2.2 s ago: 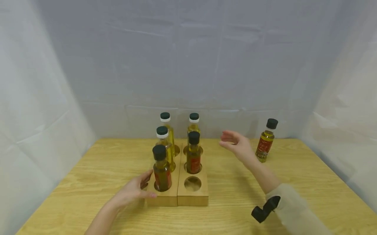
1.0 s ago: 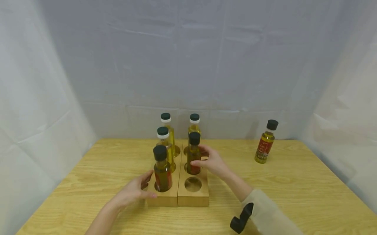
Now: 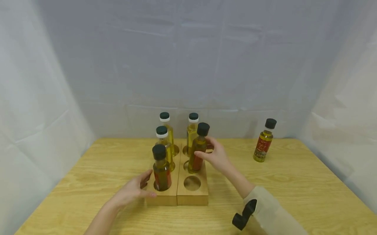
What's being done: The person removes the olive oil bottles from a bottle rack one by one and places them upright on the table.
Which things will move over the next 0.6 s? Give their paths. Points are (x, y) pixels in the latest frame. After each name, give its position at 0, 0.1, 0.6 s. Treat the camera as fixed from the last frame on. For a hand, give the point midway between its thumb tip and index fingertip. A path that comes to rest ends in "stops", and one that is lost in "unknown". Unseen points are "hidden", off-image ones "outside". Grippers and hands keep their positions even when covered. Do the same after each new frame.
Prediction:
olive oil bottle with red label and black cap: (199, 149) (200, 147) (212, 139)
right hand: (193, 144) (195, 142) (206, 134)

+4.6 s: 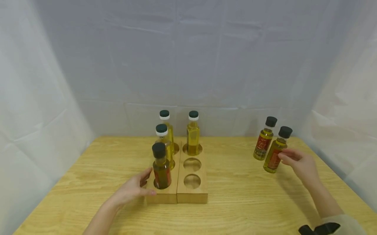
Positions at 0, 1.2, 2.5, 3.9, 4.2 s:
light olive oil bottle with green and white cap: (193, 134) (193, 134) (193, 135) (204, 128) (215, 130)
right hand: (273, 151) (217, 134) (188, 130) (198, 124) (209, 124)

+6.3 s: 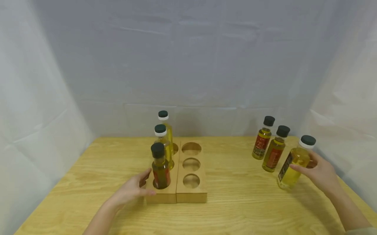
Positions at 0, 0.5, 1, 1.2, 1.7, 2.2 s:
right hand: (291, 155) (291, 155) (292, 159) (296, 160) (294, 155) (258, 144)

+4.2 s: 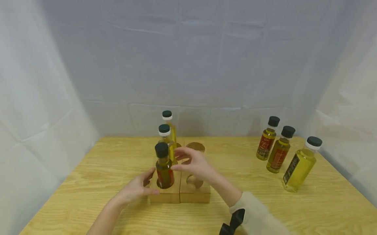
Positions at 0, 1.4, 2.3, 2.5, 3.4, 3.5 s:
olive oil bottle with red label and black cap: (164, 167) (166, 166) (185, 145) (191, 141) (226, 129) (228, 129)
right hand: (169, 158) (160, 164) (179, 141) (185, 137) (219, 124) (222, 124)

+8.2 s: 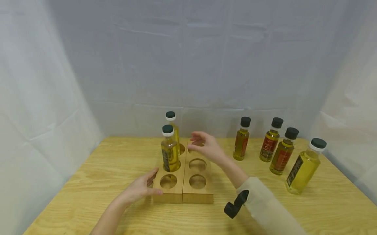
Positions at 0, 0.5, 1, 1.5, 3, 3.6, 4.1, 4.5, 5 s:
light olive oil bottle with green and white cap: (170, 150) (170, 150) (170, 150) (170, 150) (180, 138) (197, 136) (211, 134) (224, 135) (236, 140)
right hand: (185, 139) (176, 142) (169, 146) (165, 147) (174, 135) (192, 131) (207, 130) (219, 131) (228, 135)

